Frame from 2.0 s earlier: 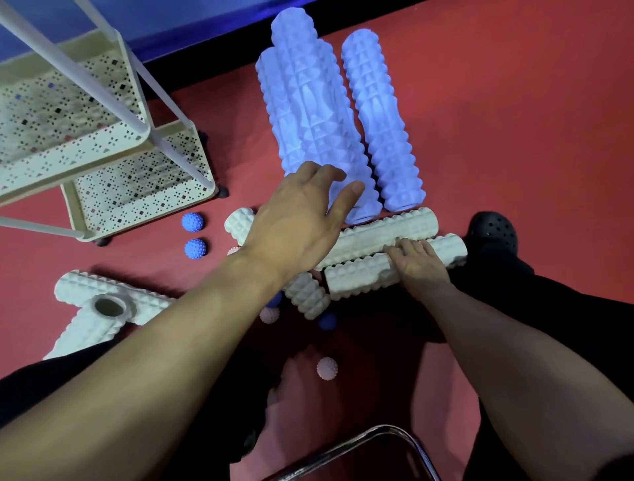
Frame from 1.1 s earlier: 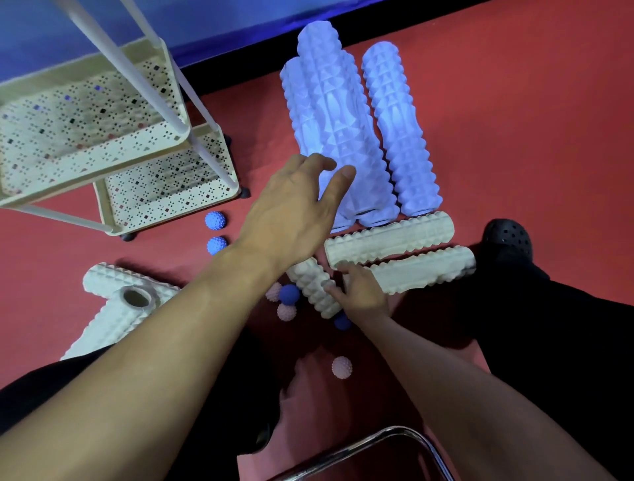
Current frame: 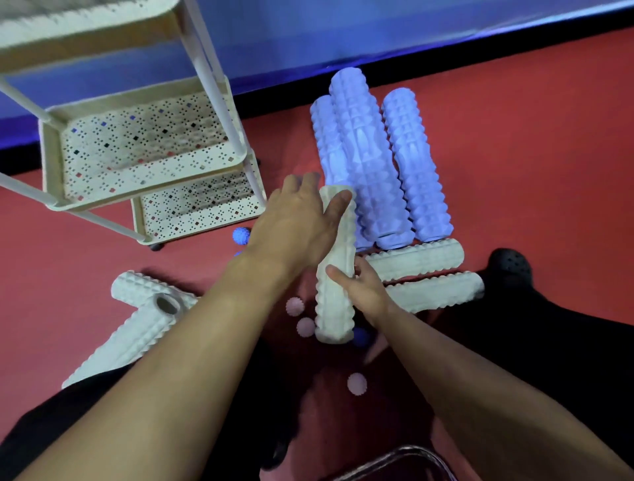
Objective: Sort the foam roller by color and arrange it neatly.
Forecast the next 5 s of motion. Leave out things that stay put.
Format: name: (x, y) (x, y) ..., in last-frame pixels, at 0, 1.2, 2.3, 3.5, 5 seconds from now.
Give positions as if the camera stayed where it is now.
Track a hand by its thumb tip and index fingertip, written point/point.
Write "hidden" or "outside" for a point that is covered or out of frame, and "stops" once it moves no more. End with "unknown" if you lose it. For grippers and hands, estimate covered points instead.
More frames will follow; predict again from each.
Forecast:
white foam roller: (434, 293) (434, 293) (434, 291) (427, 285) (397, 310)
white foam roller: (337, 266) (443, 319) (443, 323) (412, 323) (400, 310)
left hand: (346, 194)/(318, 179) (428, 362)/(432, 308) (391, 321)/(385, 291) (388, 298)/(378, 257) outside
right hand: (328, 271)/(330, 268) (465, 360)/(448, 298) (437, 305)/(431, 316) (417, 307)/(409, 319) outside/(9, 267)

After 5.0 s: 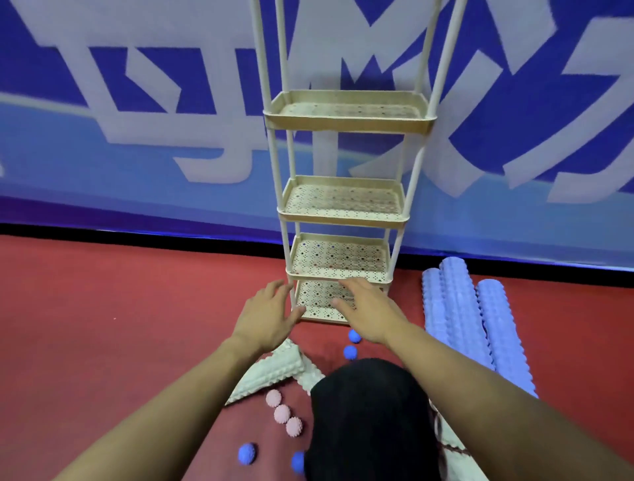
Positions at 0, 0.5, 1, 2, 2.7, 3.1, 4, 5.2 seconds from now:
white foam roller: (266, 372) (266, 372) (247, 381) (330, 261) outside (562, 448) (512, 461) (509, 444)
left hand: (304, 304)/(291, 282) (283, 360)/(270, 336) (293, 376)/(290, 353) (349, 271)/(338, 230) outside (583, 394)/(559, 358) (553, 362)/(538, 336) (446, 310)/(431, 284)
right hand: (333, 297)/(341, 279) (298, 331)/(300, 309) (285, 315)/(290, 291) (356, 291)/(370, 245) (604, 386)/(633, 360) (571, 427)/(567, 435) (510, 438)/(502, 469) (462, 314)/(469, 293)

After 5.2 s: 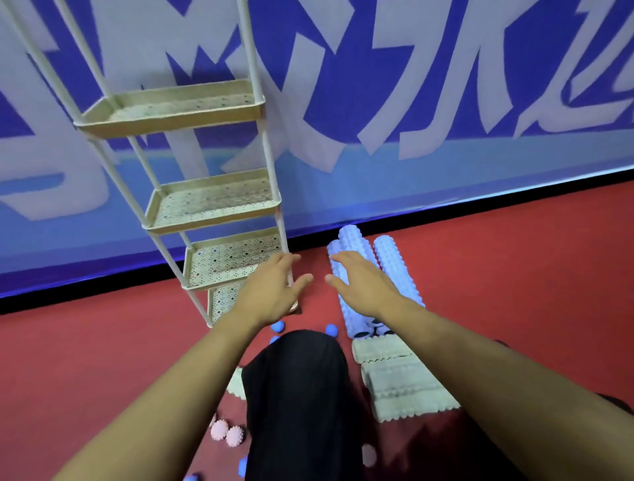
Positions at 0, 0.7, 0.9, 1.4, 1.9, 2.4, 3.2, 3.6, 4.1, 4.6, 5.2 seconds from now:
white foam roller: (237, 384) (237, 384) (237, 384) (219, 364) (226, 373) (217, 372) (190, 284) (285, 264) (413, 248) (418, 304) (405, 347)
left hand: (310, 275)/(299, 256) (197, 309)/(184, 304) (196, 322)/(183, 318) (215, 347)/(198, 355) (243, 374)/(246, 387) (243, 373)/(242, 381) (183, 334)/(164, 328) (265, 287)/(263, 234) (379, 266)/(390, 217) (400, 322)/(391, 287) (390, 359)/(381, 338)
right hand: (328, 274)/(333, 254) (213, 301)/(222, 281) (215, 303)/(220, 282) (212, 311)/(218, 295) (206, 309)/(207, 295) (199, 306)/(202, 293) (237, 290)/(229, 258) (306, 291)/(290, 235) (417, 280)/(413, 235) (425, 321)/(417, 291) (415, 357)/(404, 333)

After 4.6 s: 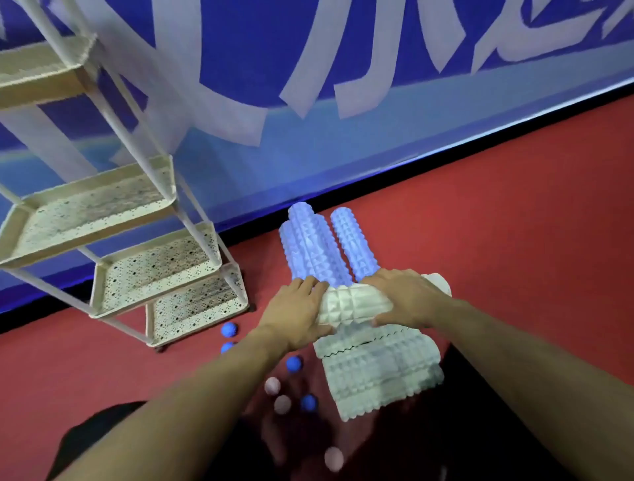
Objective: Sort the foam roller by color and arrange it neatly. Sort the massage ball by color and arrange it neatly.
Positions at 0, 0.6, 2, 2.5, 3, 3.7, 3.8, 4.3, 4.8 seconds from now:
white foam roller: (357, 303) (365, 335) (354, 340) stops
blue massage ball: outside outside outside outside outside outside outside outside (211, 464)
pink massage ball: (334, 458) (334, 458) (334, 458) (334, 458) (334, 458) (334, 458) (334, 458) (334, 458) (305, 434)
left hand: (337, 329)/(326, 284) (348, 352)/(340, 327) (268, 311)/(257, 277) (243, 329)/(237, 297) (191, 347)/(187, 328) outside outside (156, 452)/(162, 433) outside
right hand: (368, 322)/(358, 284) (376, 344)/(364, 318) (317, 305)/(316, 264) (279, 325)/(276, 286) (226, 346)/(229, 315) outside/(39, 453) outside/(26, 436) (210, 416)/(210, 390) outside/(313, 454)

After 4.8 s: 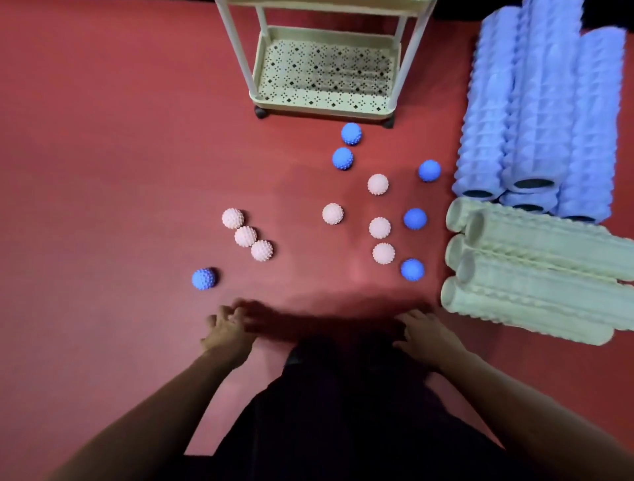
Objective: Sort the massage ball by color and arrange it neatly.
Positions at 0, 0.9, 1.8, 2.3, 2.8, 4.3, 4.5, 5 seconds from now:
blue massage ball: (269, 292) (325, 231) (329, 242) stops
pink massage ball: (401, 297) (368, 230) (351, 235) stops
pink massage ball: (379, 227) (379, 227) (379, 227) (379, 227) (379, 227) (371, 218) (369, 216) (353, 215)
pink massage ball: (233, 218) (233, 218) (233, 218) (233, 218) (233, 218) (252, 204) (276, 202) (311, 211)
pink massage ball: (246, 236) (246, 236) (246, 236) (249, 233) (274, 239) (310, 236) stops
pink massage ball: (262, 250) hidden hidden (262, 250) (282, 252) (315, 259) stops
left hand: (254, 333)/(240, 308) (327, 240)/(332, 229) (304, 234)/(296, 223) (250, 267)/(270, 229) (284, 262)/(290, 239) (255, 209)/(258, 197) (287, 208)/(278, 189) (315, 210)/(306, 201)
right hand: (392, 344)/(394, 316) (364, 240)/(358, 223) (350, 242)/(352, 214) (342, 255)/(342, 227) (351, 251)/(355, 224) (371, 226)/(371, 205) (369, 220)/(370, 202) (356, 221)/(362, 203)

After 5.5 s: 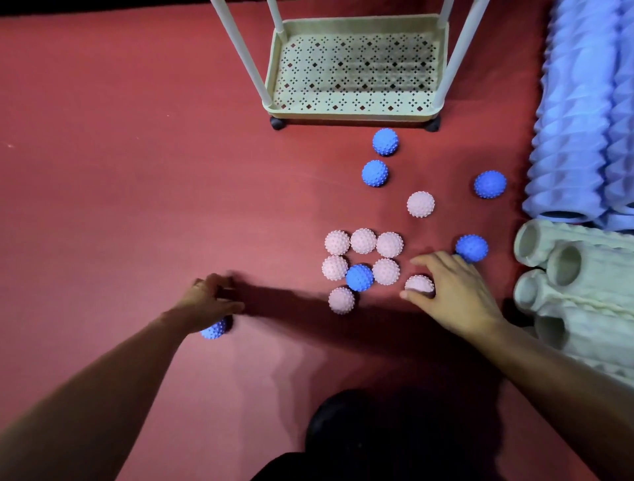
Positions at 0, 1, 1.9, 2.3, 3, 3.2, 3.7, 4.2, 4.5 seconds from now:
blue massage ball: (385, 142) (385, 142) (385, 142) (385, 142) (385, 142) (385, 142) (383, 142) (427, 234) (419, 269)
blue massage ball: (374, 174) (374, 174) (374, 174) (380, 176) (417, 206) stops
blue massage ball: (489, 183) (489, 183) (489, 183) (489, 183) (474, 195) (450, 215) (443, 216) stops
blue massage ball: (472, 247) (472, 247) (472, 247) (472, 247) (472, 247) (472, 247) (474, 247) (476, 246) (459, 242)
blue massage ball: (213, 326) (303, 234) (362, 220) stops
pink massage ball: (421, 203) (421, 203) (421, 204) (414, 227) (419, 238) stops
pink massage ball: (419, 287) (409, 247) (382, 219) stops
left hand: (245, 312)/(228, 289) (308, 231)/(299, 227) (368, 196)/(359, 179) (378, 186)/(381, 171) (417, 212)/(416, 193) (414, 208)/(413, 192) (379, 155)/(379, 131) (436, 247)/(422, 223) (426, 278)/(414, 254)
right hand: (402, 295)/(415, 267) (394, 258)/(407, 231) (424, 211)/(431, 185) (416, 236)/(420, 216) (468, 206)/(473, 185) (441, 224)/(446, 201) (427, 220)/(439, 200) (462, 252)/(468, 232) (445, 241)/(460, 229)

